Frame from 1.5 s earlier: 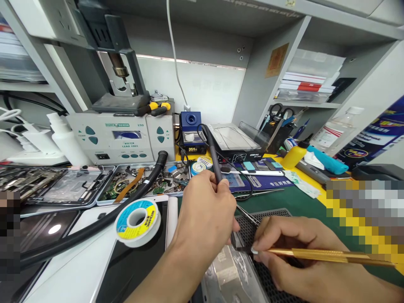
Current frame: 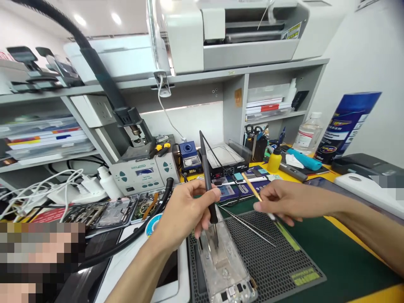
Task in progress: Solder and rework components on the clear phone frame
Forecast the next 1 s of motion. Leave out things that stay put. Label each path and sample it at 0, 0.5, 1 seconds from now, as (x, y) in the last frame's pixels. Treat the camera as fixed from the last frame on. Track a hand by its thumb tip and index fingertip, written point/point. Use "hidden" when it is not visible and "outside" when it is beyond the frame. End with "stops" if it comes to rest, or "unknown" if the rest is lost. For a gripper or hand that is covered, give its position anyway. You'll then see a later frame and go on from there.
black soldering iron: (210, 190) (210, 185) (235, 177)
gold craft knife: (260, 199) (291, 243) (291, 243)
left hand: (223, 190)/(219, 197) (224, 188)/(220, 181) (243, 193)/(246, 205)
right hand: (254, 216)/(277, 217) (258, 216)/(281, 213) (240, 187)/(230, 189)

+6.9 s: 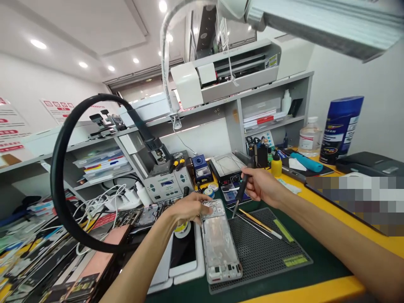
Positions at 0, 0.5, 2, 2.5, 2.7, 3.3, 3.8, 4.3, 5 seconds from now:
black soldering iron: (242, 187) (240, 199) (241, 206) (243, 200) (243, 198) (243, 203) (247, 187) (238, 212) (255, 224)
thin solder wire: hidden hidden hidden hidden hidden (216, 213) (185, 216) (200, 225) (224, 218)
left hand: (218, 206)/(216, 204) (223, 214)/(220, 209) (213, 218)/(219, 224) unknown
right hand: (235, 170)/(233, 172) (228, 183)/(234, 193) (214, 209)/(215, 206) (218, 205)/(223, 204) (217, 202)/(222, 198) (217, 209)/(221, 204) (244, 173)/(246, 184) (231, 201)/(236, 208) (225, 227)/(223, 222)

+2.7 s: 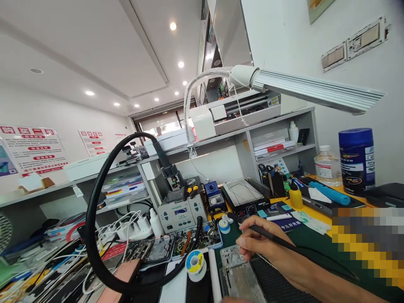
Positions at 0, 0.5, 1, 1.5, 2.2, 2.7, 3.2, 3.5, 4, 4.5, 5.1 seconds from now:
black soldering iron: (264, 233) (265, 239) (266, 221) (259, 251) (281, 268) (282, 276) (277, 271) (278, 271) (276, 272) (267, 225) (281, 268)
thin solder wire: hidden (235, 250) (202, 252) (218, 265) (244, 257) (248, 263) (246, 266) (243, 262) (244, 265) (216, 274) (218, 299)
right hand: (236, 237)/(240, 233) (237, 245)/(240, 240) (261, 205)/(265, 217) (251, 237)/(257, 246) (247, 270)/(243, 263) (253, 267)/(250, 273) (257, 267)/(255, 272) (260, 271)/(257, 276) (259, 270)/(254, 273) (258, 226)/(262, 235) (268, 270)/(278, 283)

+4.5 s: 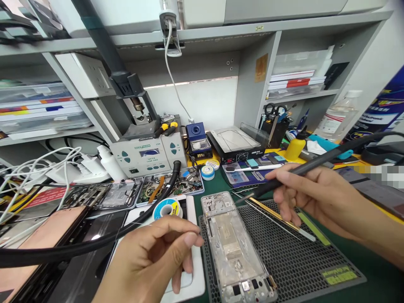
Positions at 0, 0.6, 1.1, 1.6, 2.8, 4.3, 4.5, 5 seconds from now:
black soldering iron: (290, 175) (294, 226) (307, 237) (305, 240) (301, 241) (303, 238) (304, 238) (301, 241)
thin solder wire: (201, 236) (201, 265) hidden hidden (242, 288) (246, 291) stops
left hand: (201, 228)/(200, 241) (216, 267)/(232, 273) unknown
right hand: (275, 176)/(273, 186) (275, 229)/(279, 237) (290, 267)/(288, 256) (286, 270)/(286, 258) (285, 254)/(286, 257) stops

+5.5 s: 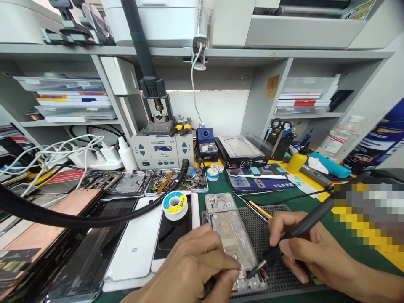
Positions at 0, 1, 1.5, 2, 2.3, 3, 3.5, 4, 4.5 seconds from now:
black soldering iron: (294, 235) (306, 210) (307, 225) (307, 230) (299, 210) (289, 231) (293, 243) (289, 243) (288, 243)
thin solder wire: (239, 271) (240, 217) (257, 219) (222, 223) (202, 214) (214, 247) (219, 255) (227, 263) (227, 262)
left hand: (230, 265)/(244, 277) (236, 222)/(243, 224) unknown
right hand: (276, 247)/(275, 248) (276, 199)/(255, 193) (264, 223)/(257, 213) (270, 222)/(259, 217) (277, 202)/(264, 208) (275, 233)/(276, 239) (273, 249)/(282, 254) (272, 254)/(280, 254) (271, 254)/(279, 255)

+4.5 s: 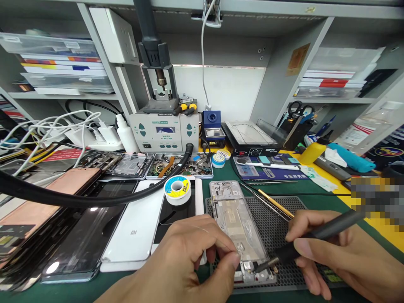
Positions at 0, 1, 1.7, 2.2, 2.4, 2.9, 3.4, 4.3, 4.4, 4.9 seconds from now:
thin solder wire: (235, 253) (236, 253) (236, 252) (237, 253) (237, 254) (239, 254) (240, 256) (241, 257) (241, 257) (244, 259)

